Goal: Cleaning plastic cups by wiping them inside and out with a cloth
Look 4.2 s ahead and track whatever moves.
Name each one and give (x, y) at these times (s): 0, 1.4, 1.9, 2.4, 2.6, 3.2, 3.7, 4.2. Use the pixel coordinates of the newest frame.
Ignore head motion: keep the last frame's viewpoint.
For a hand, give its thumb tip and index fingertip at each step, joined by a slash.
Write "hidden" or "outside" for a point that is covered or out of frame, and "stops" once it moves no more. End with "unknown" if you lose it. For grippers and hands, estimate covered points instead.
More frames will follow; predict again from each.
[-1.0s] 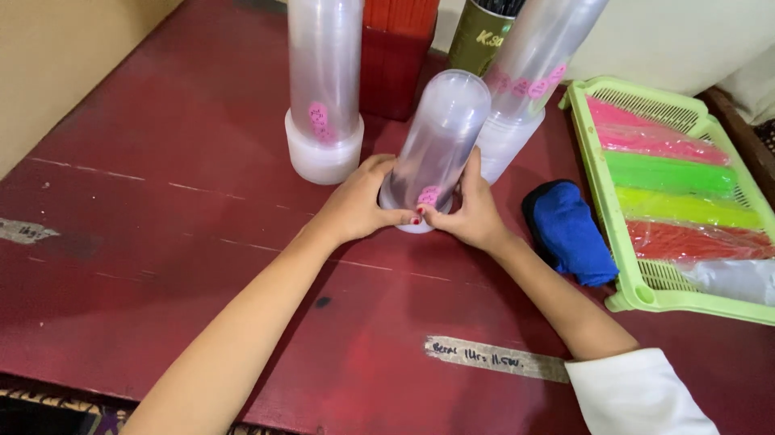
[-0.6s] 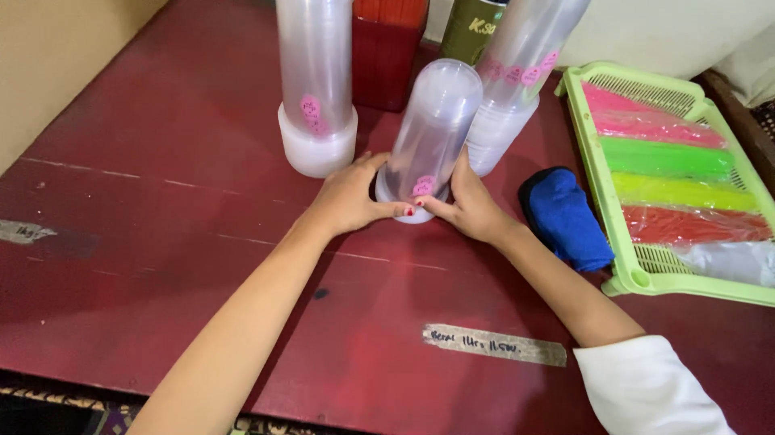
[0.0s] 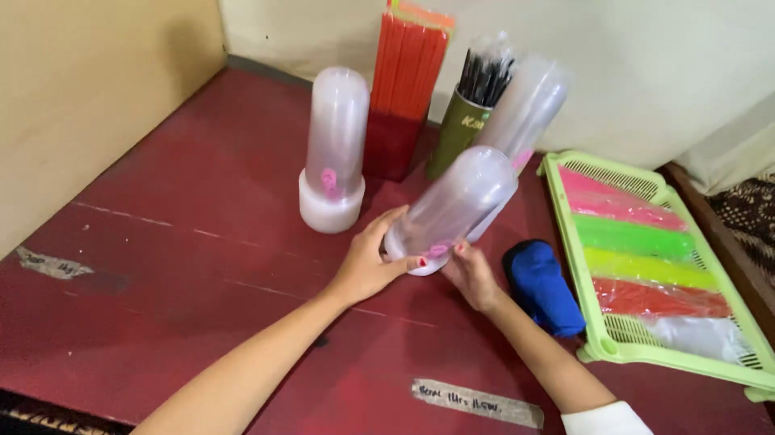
short stack of clear plastic cups: (448, 211) (432, 232) (441, 241) (430, 240) (423, 253) (425, 238) (380, 196) (407, 208)
left hand: (427, 269)/(409, 207) (385, 217)/(402, 243) (384, 234)/(394, 242) (395, 235)/(415, 261) (394, 245)/(395, 273) (390, 228)/(401, 263) (365, 230)/(379, 245) (374, 238)/(369, 269)
right hand: (457, 247)/(443, 247) (430, 247)/(419, 245) (442, 244)/(427, 242) (423, 266)/(429, 251) (431, 247)/(420, 259) (426, 248)/(421, 254) (409, 269)/(423, 206) (414, 271)/(439, 208)

